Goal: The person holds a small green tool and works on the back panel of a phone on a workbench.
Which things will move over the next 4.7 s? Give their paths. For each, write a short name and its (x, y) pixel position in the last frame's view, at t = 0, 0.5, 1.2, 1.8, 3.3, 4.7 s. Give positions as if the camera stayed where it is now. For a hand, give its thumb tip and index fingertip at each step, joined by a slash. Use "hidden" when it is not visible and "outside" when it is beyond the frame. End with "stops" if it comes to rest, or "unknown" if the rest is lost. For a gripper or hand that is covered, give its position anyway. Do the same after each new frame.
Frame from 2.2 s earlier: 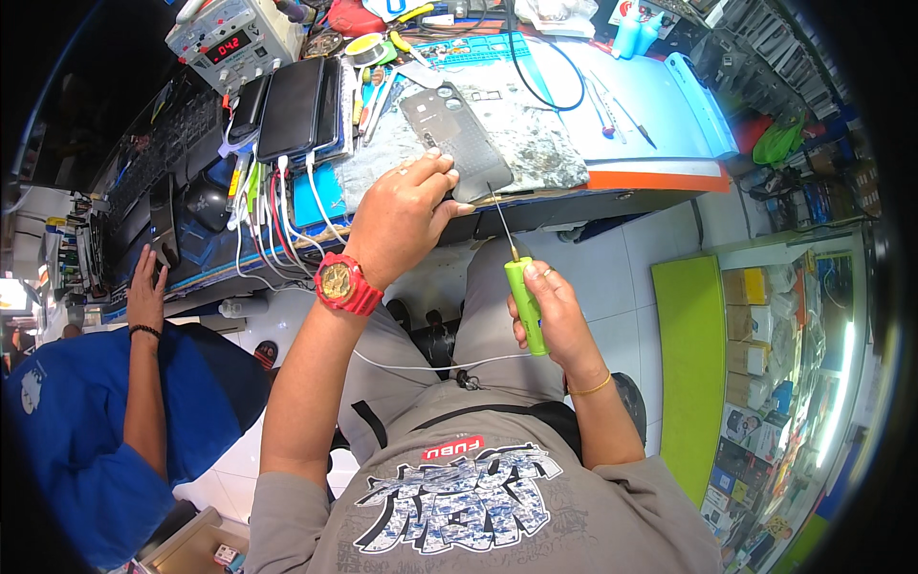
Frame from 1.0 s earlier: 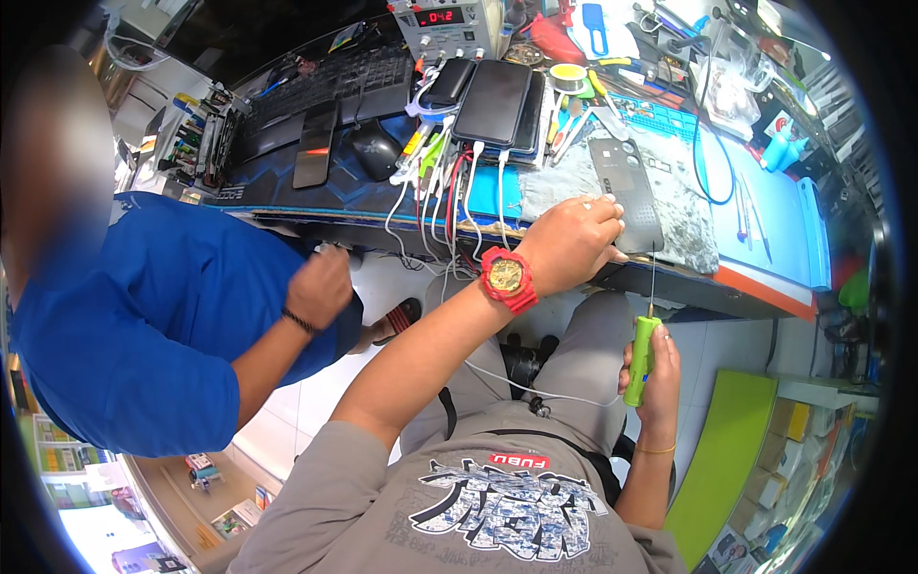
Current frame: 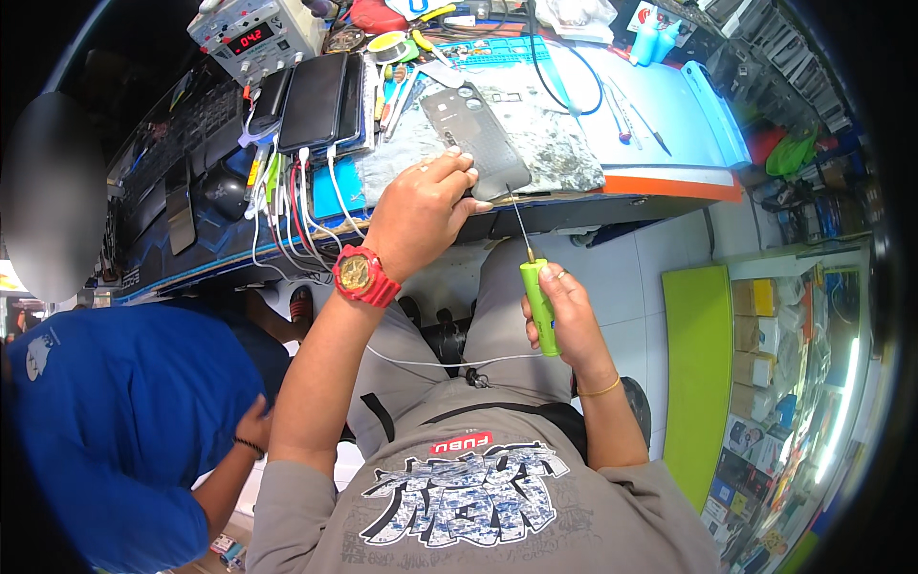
left hand: (477, 204)/(472, 180) (477, 203)/(472, 180) (477, 203)/(472, 179) (493, 210)/(481, 173) (497, 201)/(484, 174) (497, 200)/(483, 175)

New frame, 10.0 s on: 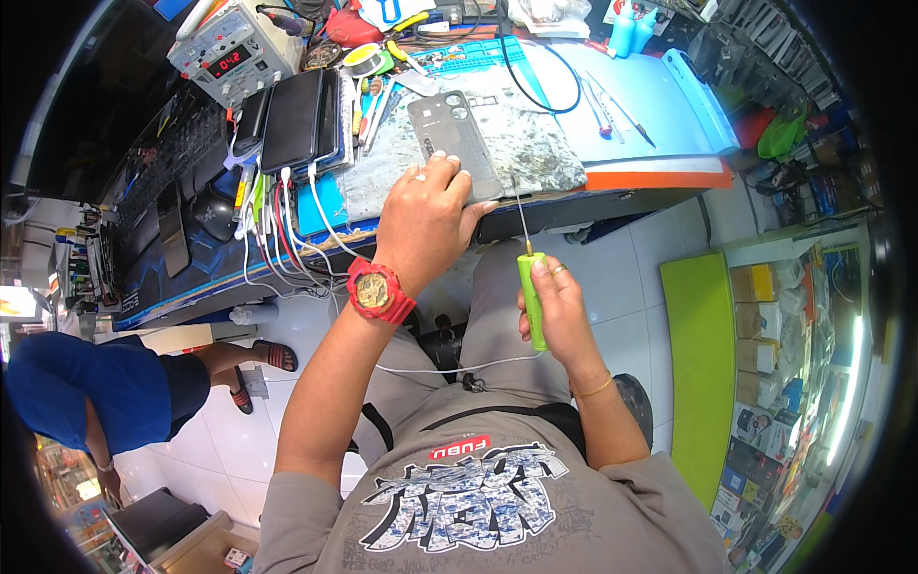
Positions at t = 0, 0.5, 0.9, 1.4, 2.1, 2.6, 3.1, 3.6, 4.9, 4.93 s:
left hand: (486, 207)/(463, 188) (485, 206)/(465, 182) (486, 207)/(465, 182) (487, 207)/(466, 182) (488, 206)/(465, 186) (491, 205)/(464, 190) (492, 206)/(465, 190) (491, 205)/(465, 190) (483, 228)/(470, 196) (483, 229)/(470, 197)
right hand: (538, 262)/(521, 270) (538, 261)/(499, 279) (540, 258)/(500, 273) (541, 257)/(500, 272) (553, 259)/(513, 272) (539, 262)/(516, 288) (539, 261)/(517, 286) (541, 260)/(520, 281) (550, 276)/(530, 285) (550, 278)/(530, 284)

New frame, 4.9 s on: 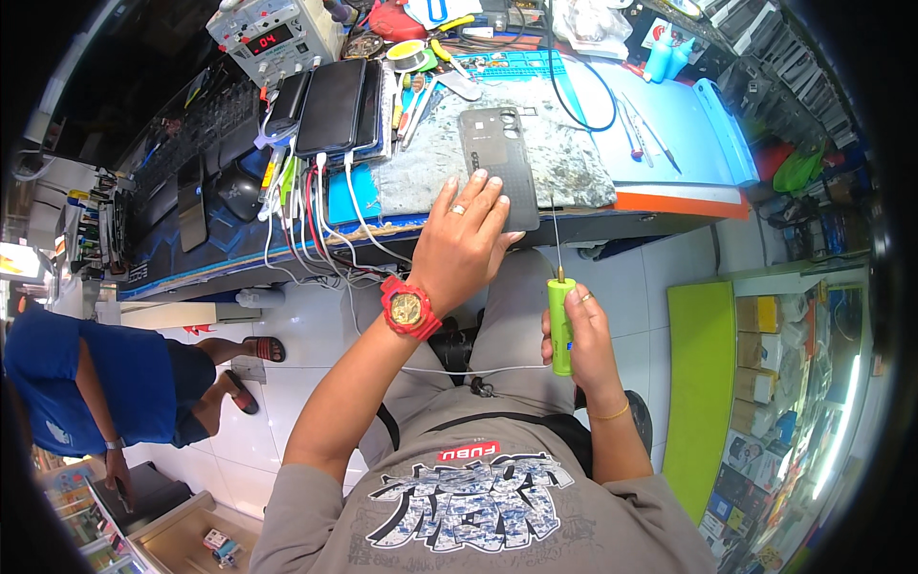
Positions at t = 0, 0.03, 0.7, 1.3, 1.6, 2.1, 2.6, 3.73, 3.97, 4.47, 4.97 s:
left hand: (512, 234)/(503, 202) (511, 235)/(502, 203) (515, 242)/(501, 206) (515, 238)/(496, 184) (498, 228)/(492, 187) (495, 212)/(485, 173) (491, 221)/(497, 188) (483, 228)/(475, 180) (460, 223)/(459, 192) stops
right hand: (572, 288)/(550, 295) (572, 289)/(551, 294) (568, 302)/(555, 292) (573, 307)/(559, 298) (574, 309)/(561, 298) (575, 311)/(561, 299) (576, 310)/(563, 302) (571, 310)/(558, 301) (532, 300)/(524, 293) (527, 292)/(514, 292) (513, 298)/(500, 300)

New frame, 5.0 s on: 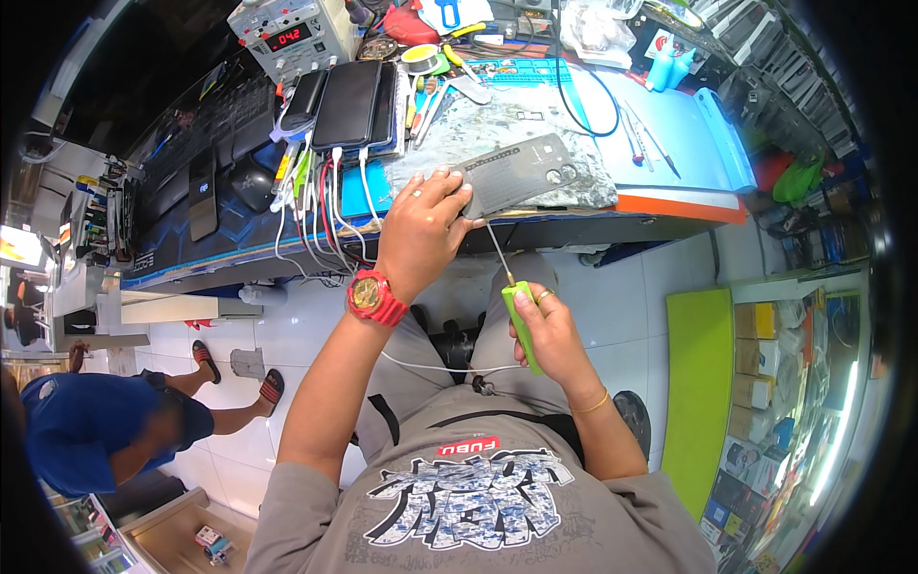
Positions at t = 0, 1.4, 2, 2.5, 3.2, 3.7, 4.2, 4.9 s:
left hand: (466, 218)/(469, 190) (466, 219)/(468, 192) (464, 221)/(466, 190) (466, 221)/(466, 192) (465, 219)/(464, 192) (494, 233)/(474, 191) (491, 230)/(489, 191) (502, 228)/(502, 179)
right hand: (516, 294)/(503, 297) (559, 275)/(542, 286) (532, 285)/(521, 285) (538, 281)/(526, 282) (547, 275)/(533, 277) (581, 286)/(565, 282) (599, 297)/(580, 299) (568, 269)/(549, 288)

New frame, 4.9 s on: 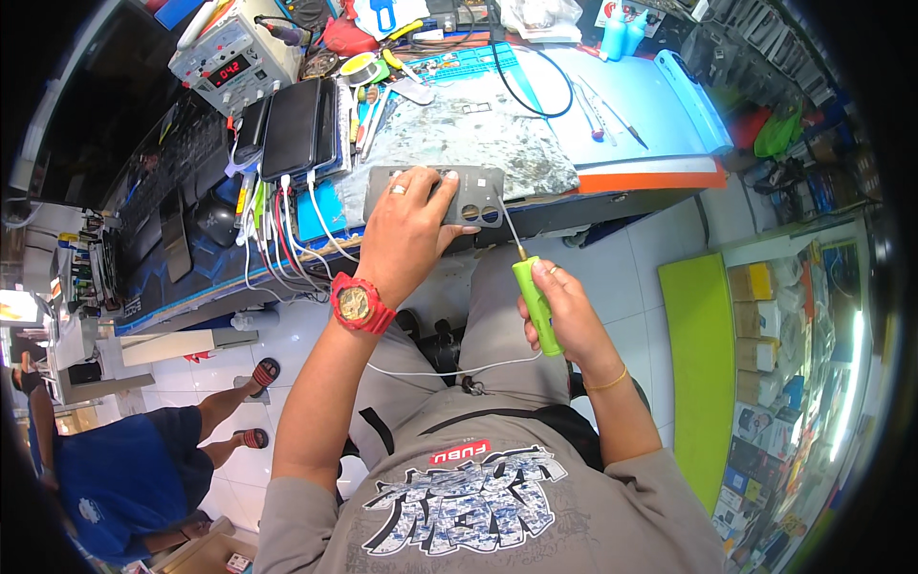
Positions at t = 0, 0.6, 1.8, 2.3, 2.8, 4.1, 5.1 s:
left hand: (463, 229)/(455, 179) (452, 226)/(451, 187) (452, 227)/(452, 189) (455, 225)/(452, 189) (452, 228)/(448, 196) (438, 230)/(425, 199) (446, 228)/(438, 194)
right hand: (537, 262)/(522, 282) (545, 246)/(518, 266) (537, 234)/(500, 257) (533, 237)/(497, 259) (510, 239)/(479, 265) (519, 240)/(479, 256) (545, 240)/(502, 259)

